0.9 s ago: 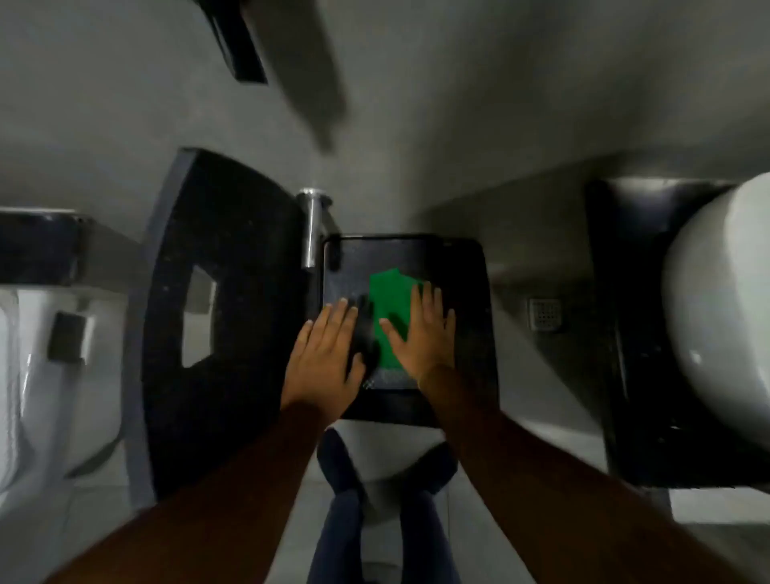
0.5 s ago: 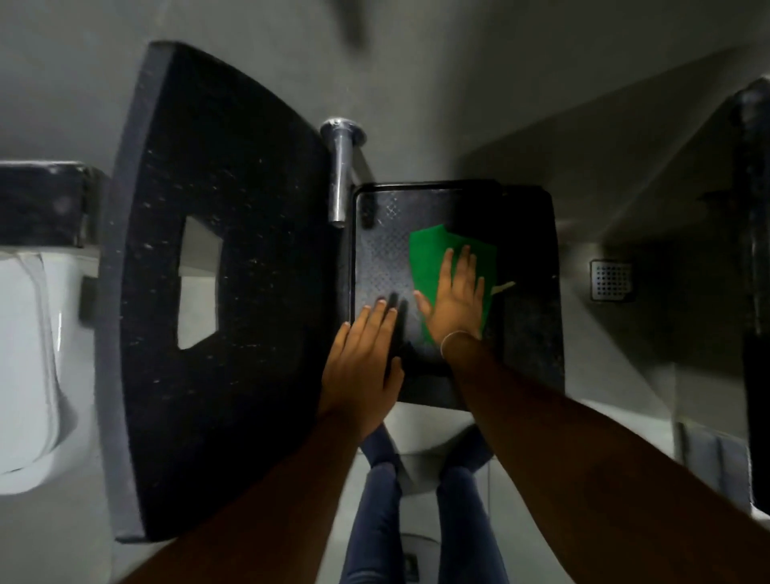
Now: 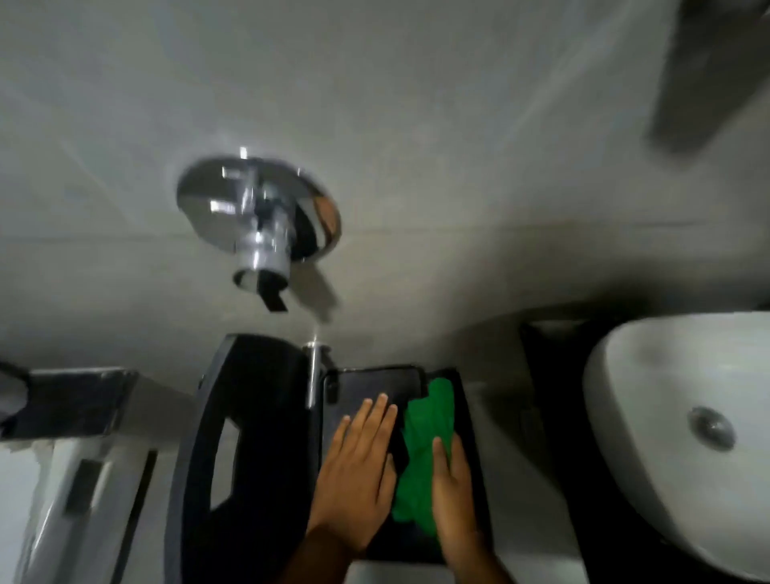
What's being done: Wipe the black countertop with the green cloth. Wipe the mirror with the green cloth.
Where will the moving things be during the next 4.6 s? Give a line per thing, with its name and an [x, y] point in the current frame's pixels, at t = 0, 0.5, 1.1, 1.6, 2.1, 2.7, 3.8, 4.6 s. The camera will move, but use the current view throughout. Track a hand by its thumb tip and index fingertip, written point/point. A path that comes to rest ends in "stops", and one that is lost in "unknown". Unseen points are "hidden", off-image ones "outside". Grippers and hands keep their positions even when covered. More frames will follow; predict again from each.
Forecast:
green cloth: [425, 452] outside outside hidden hidden hidden hidden outside
right hand: [441, 433]/[450, 421] outside outside unknown

